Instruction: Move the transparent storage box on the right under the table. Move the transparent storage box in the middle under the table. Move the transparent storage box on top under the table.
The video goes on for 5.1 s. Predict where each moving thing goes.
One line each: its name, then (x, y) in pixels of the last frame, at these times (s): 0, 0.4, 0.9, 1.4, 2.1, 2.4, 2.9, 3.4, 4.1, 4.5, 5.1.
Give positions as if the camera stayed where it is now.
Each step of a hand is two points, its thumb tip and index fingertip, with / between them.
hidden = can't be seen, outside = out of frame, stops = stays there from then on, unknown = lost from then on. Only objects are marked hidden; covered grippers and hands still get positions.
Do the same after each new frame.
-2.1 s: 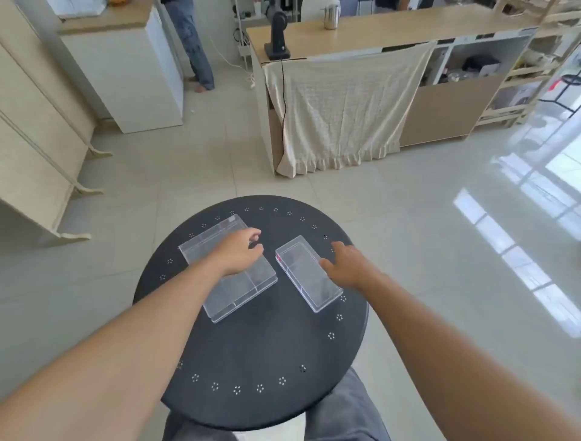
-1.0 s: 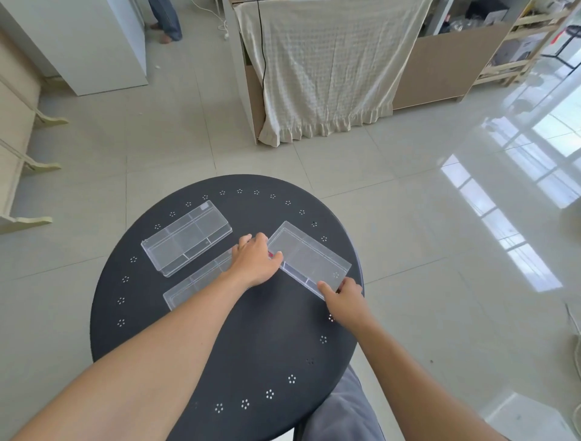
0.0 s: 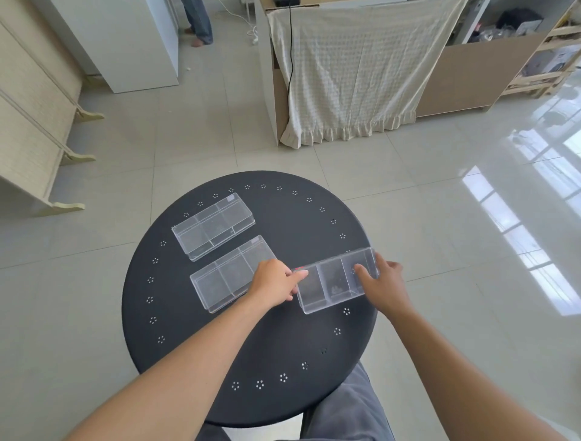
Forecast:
clear plastic compartment box: (336, 280) (323, 288) (308, 291) (309, 299) stops
clear plastic compartment box: (234, 273) (234, 273) (234, 273) (234, 273) (232, 267) (242, 282) (249, 279) (255, 277) stops
clear plastic compartment box: (213, 226) (213, 226) (213, 226) (213, 226) (213, 226) (213, 226) (213, 226) (213, 226) (211, 225) (210, 229) (206, 243)
left hand: (302, 271)/(291, 292) (286, 286)/(279, 307) (230, 317)/(232, 328) (206, 319)/(199, 307) (200, 301)/(192, 284) (201, 294)/(206, 309) (205, 297)/(215, 310) (183, 272)/(188, 267) (195, 262)/(188, 245) (183, 258)/(176, 241) (170, 256)/(173, 254)
right hand: (359, 266)/(371, 255) (347, 278)/(362, 261) (309, 268)/(317, 250) (275, 279)/(279, 268) (262, 261)/(273, 242) (259, 260)/(272, 239) (257, 263)/(272, 237) (259, 235)/(273, 220) (241, 232)/(255, 214) (238, 224)/(252, 205) (226, 225)/(240, 209)

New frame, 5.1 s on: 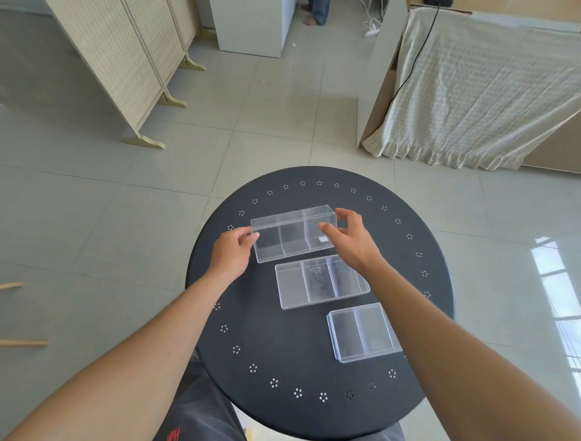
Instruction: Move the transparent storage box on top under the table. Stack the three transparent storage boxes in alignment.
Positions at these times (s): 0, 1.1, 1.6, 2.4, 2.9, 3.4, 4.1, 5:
clear plastic compartment box: (322, 281) (322, 281) (322, 281) (320, 278) (301, 279) (274, 261) (273, 247) (274, 245)
clear plastic compartment box: (293, 233) (275, 205) stops
left hand: (254, 232)/(255, 230) (256, 224)/(248, 204) (254, 216)/(249, 197) (294, 303)/(297, 272) (279, 301)/(280, 269) (244, 270)/(250, 248) (247, 254)/(251, 230) (249, 254)/(252, 230)
right hand: (324, 224)/(338, 210) (294, 228)/(295, 206) (293, 217)/(292, 192) (348, 287)/(348, 264) (324, 295)/(324, 269) (293, 277)/(295, 252) (292, 259)/(292, 236) (292, 256)/(295, 235)

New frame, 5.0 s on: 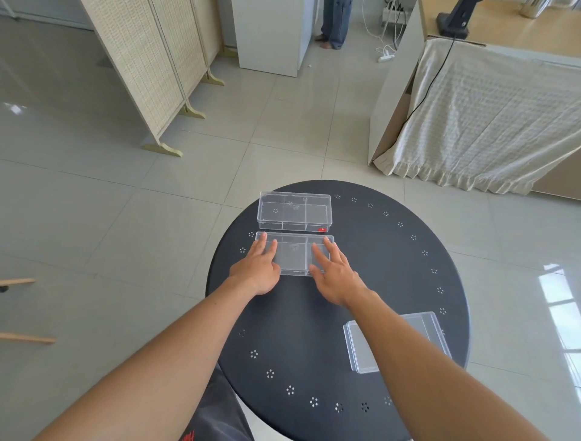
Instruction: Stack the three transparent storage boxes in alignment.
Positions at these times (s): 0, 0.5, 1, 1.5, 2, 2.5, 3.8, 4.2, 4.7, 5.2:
clear plastic compartment box: (398, 342) (398, 342) (398, 342) (389, 341) (362, 334) (311, 317) (291, 298) (291, 290) (289, 280) (288, 276)
clear plastic compartment box: (294, 254) (294, 254) (293, 254) (294, 255) (294, 255) (294, 255) (294, 255) (294, 255) (292, 243) (292, 240)
left hand: (272, 260)/(275, 237) (275, 260)/(274, 237) (298, 269)/(297, 257) (366, 357)/(373, 333) (339, 348)/(344, 317) (286, 326)/(291, 299) (274, 309)/(275, 284) (281, 304)/(274, 277) (281, 293)/(273, 267) (279, 286)/(273, 262)
right hand: (313, 265)/(316, 245) (312, 263)/(315, 243) (340, 268)/(341, 251) (406, 331)/(407, 309) (389, 356)/(388, 327) (336, 338)/(335, 307) (313, 323)/(315, 286) (310, 315)/(314, 278) (307, 305)/(310, 270) (306, 302)/(309, 267)

